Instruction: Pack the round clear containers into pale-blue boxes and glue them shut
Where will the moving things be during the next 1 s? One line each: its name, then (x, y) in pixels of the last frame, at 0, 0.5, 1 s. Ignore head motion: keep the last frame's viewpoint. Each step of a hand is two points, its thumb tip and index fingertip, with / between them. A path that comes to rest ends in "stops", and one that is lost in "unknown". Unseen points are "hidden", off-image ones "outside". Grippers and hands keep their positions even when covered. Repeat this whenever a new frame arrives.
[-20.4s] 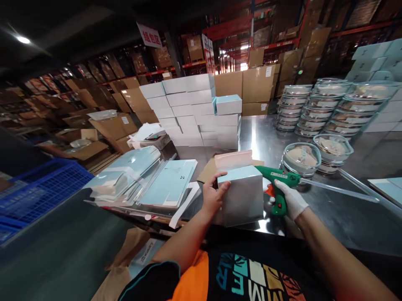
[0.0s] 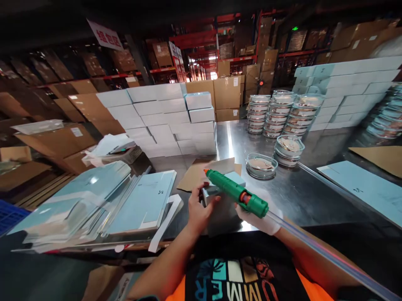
green hot glue gun: hidden (256, 179) (261, 186)
pale-blue cardboard box: (223, 203) (218, 199) (220, 190)
left hand: (218, 194)/(208, 185) (208, 189)/(200, 182) (210, 191)/(207, 183)

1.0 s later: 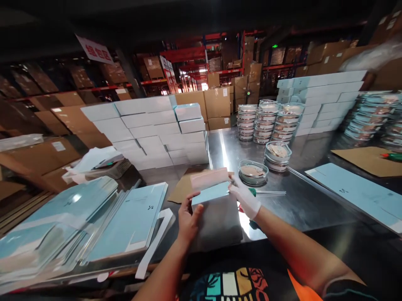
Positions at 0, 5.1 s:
pale-blue cardboard box: (212, 201) (185, 101)
left hand: (201, 203)/(198, 195) (214, 227)/(196, 200)
right hand: (227, 185)/(225, 180) (255, 192)/(231, 177)

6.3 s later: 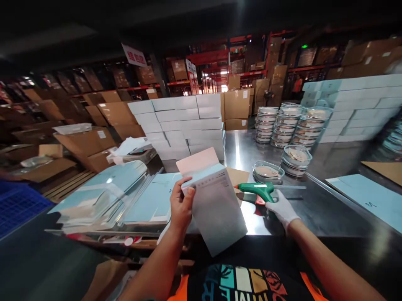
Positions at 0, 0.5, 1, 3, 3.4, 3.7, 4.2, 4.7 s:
green hot glue gun: (261, 191) (262, 192) (268, 170) (268, 195) (268, 195) (268, 195) (259, 191) (254, 189)
pale-blue cardboard box: (215, 207) (222, 196) (226, 196) (222, 184) (249, 209) (234, 200) (228, 208) (218, 207)
round clear container: (268, 173) (268, 173) hidden (280, 163) (250, 202) (235, 191) hidden hidden
left hand: (192, 186)/(190, 180) (221, 191)/(213, 180) (220, 192)/(212, 182) (208, 201)/(197, 184) (232, 228)/(224, 208) (225, 220)/(218, 201) (222, 213)/(215, 200) (203, 197)/(202, 192)
right hand: (266, 197)/(271, 181) (246, 199)/(248, 202) (255, 180)/(256, 183) (299, 162)/(292, 160) (271, 179)/(266, 174) (255, 204)/(256, 181) (244, 187)/(244, 175) (255, 202)/(255, 195)

